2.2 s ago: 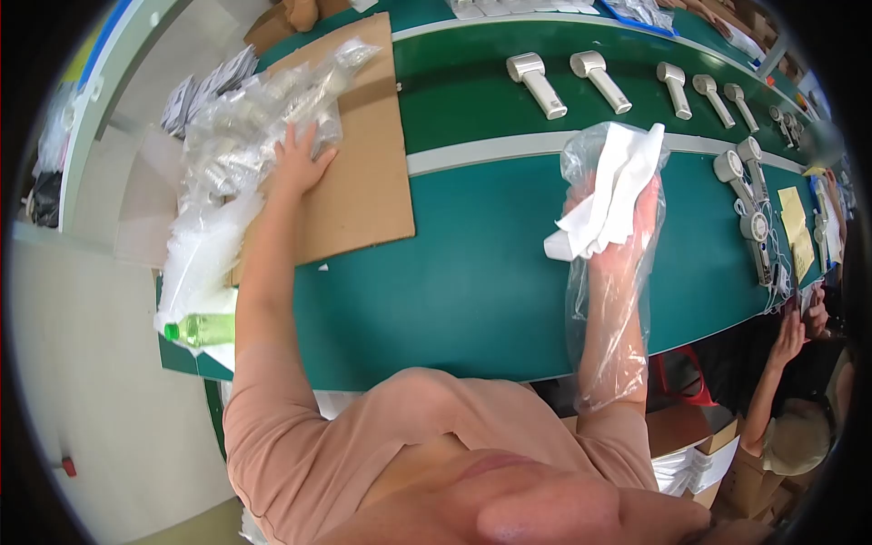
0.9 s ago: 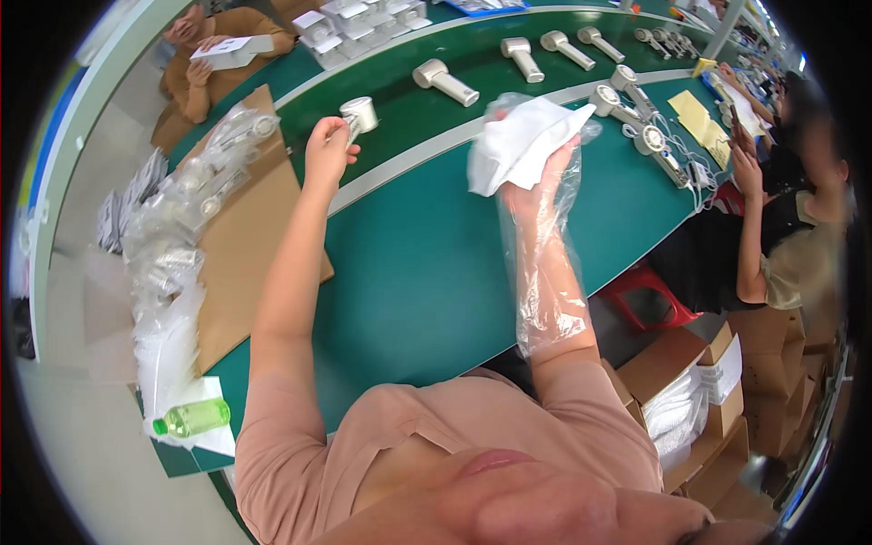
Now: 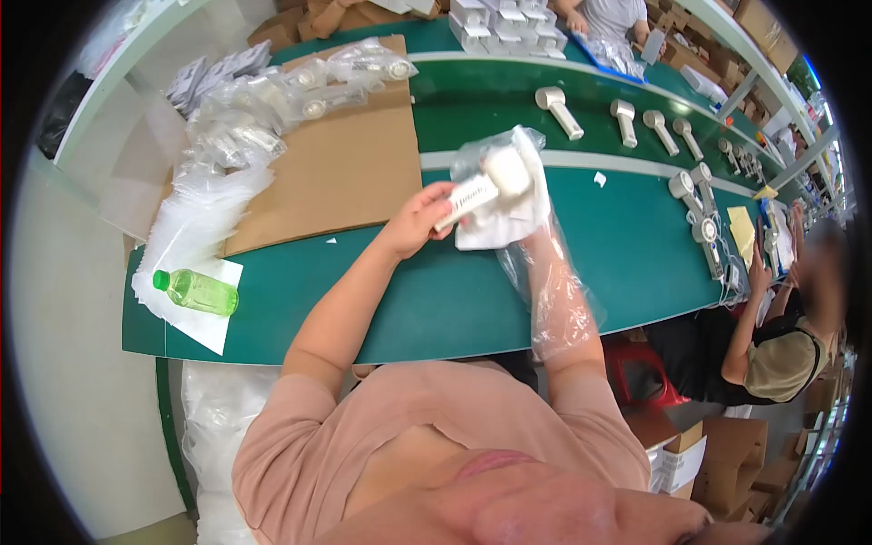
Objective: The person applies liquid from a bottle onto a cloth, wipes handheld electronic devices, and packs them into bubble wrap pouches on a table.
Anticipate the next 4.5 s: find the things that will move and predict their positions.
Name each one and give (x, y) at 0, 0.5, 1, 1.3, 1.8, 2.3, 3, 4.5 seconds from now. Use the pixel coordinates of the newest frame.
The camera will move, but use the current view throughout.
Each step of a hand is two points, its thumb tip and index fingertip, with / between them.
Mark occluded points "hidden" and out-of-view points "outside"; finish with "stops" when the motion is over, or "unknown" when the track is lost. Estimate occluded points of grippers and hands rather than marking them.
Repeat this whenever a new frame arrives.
white wiping cloth: (507, 211) (500, 191) (478, 202) (478, 202) (481, 200) (476, 200) (454, 230) (483, 229)
white handheld fan: (484, 188) (504, 164) (491, 153) (490, 152) (491, 153) (473, 158) (414, 168) (483, 196)
clear bubble wrap pouch: hidden hidden hidden (264, 152) (358, 134) (366, 141) (395, 144) (471, 188)
clear bubble wrap pouch: hidden hidden hidden hidden (333, 135) (320, 148) (342, 127) (342, 127)
left hand: (453, 203)/(464, 194) (478, 222)/(481, 228) (264, 188)/(264, 183) (256, 169)/(255, 169) (351, 155)/(346, 148) (382, 172)/(375, 171) (435, 196)/(437, 189) (474, 156)/(478, 162)
right hand: (534, 154)/(497, 152) (510, 173)/(490, 177) (481, 188)/(479, 183) (480, 189)/(479, 187) (484, 186)/(479, 184) (479, 190)/(475, 192) (455, 202)/(445, 212) (484, 191)/(479, 177)

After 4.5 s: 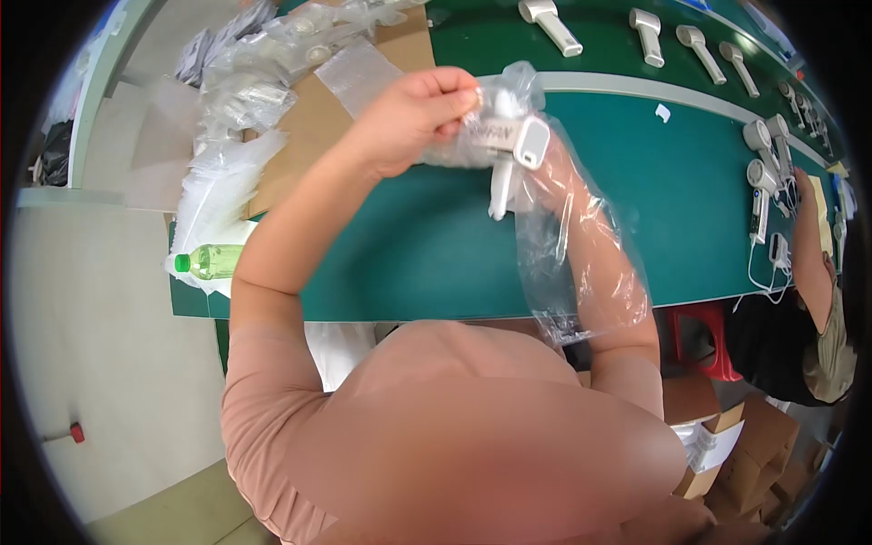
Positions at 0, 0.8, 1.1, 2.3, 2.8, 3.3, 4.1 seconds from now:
white wiping cloth: (507, 174) (538, 163) (572, 127) (592, 127) (600, 130) (535, 148) (545, 182)
green plastic bottle: (211, 262) (211, 262) (211, 262) (211, 262) (211, 262) (211, 262) (262, 250)
white handheld fan: (501, 136) (494, 168) (504, 132) outside outside hidden hidden
white handheld fan: (549, 25) (549, 25) (549, 25) (549, 25) (484, 14) (380, 116) (380, 116)
clear bubble wrap pouch: (470, 134) (490, 164) (499, 130) (356, 1) (356, 1) hidden hidden
left hand: (472, 91)/(481, 97) (471, 126)/(474, 137) (464, 53)/(466, 62) (483, 7)/outside (487, 45)/(488, 36) (327, 189)/(303, 168) (268, 248)/(250, 236)
right hand: (501, 130)/(500, 110) (528, 137)/(539, 95) (571, 96)/(577, 91) (655, 114)/(598, 79) (671, 120)/(615, 79) (626, 94)/(632, 79) (552, 165)/(553, 159)

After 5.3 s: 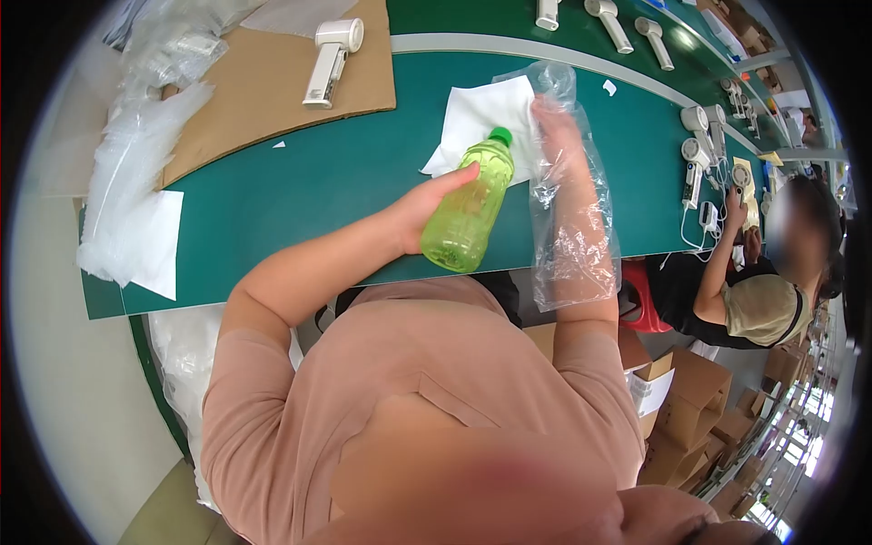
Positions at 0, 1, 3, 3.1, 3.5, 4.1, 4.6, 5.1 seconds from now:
white wiping cloth: (480, 125) (472, 129) (574, 65) (529, 48) (450, 138) (475, 113) (465, 117) (508, 173)
green plastic bottle: (469, 202) (469, 213) (149, 211) stops
white handheld fan: (331, 60) (331, 60) (393, 73) (417, 99) (429, 132) (440, 145) (507, 91) (522, 112)
left hand: (475, 166)/(497, 189) (470, 183)/(494, 207) (352, 84)/(383, 88) (373, 104)/(406, 111) (386, 140)/(417, 147) (397, 153)/(421, 167) (436, 153)/(446, 174) (329, 33)/(316, 29)
right hand: (530, 103)/(525, 95) (514, 114)/(512, 107) (599, 64)/(584, 51) (486, 95)/(480, 63) (486, 77)/(474, 68) (482, 78)/(461, 79) (498, 89)/(471, 89) (501, 171)/(494, 149)

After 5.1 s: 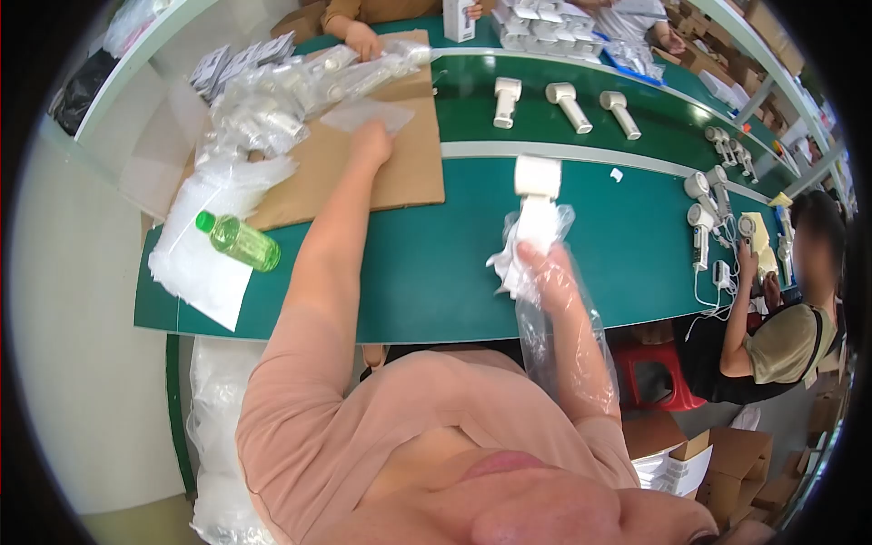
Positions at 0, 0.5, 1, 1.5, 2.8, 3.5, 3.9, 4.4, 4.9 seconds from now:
white wiping cloth: (529, 249) (465, 221) (458, 220) (450, 220) (609, 198) (621, 194) (537, 230) (526, 196) (506, 220)
white handheld fan: (537, 200) (447, 180) (435, 192) (415, 184) (343, 103) (369, 93) stops
white handheld fan: (505, 101) (505, 101) (505, 101) (505, 101) (505, 101) (565, 122) (556, 203) (527, 194) (501, 163)
clear bubble wrap pouch: (368, 117) (376, 158) (390, 132) (352, 166) (346, 84) (369, 81) stops
left hand: (393, 136)/(382, 131) (403, 183)/(405, 186) (426, 175)/(422, 177) (409, 154)/(409, 155) (352, 47)/(343, 41) (458, 114)/(468, 113) (500, 199)/(511, 201) (509, 201)/(506, 201) (463, 219)/(467, 214)
right hand: (522, 246)/(518, 232) (465, 209)/(459, 214) (447, 197)/(437, 202) (433, 208)/(434, 204) (639, 190)/(608, 177) (664, 199)/(638, 172) (565, 181)/(546, 182) (553, 184)/(528, 174) (512, 198)/(506, 191)

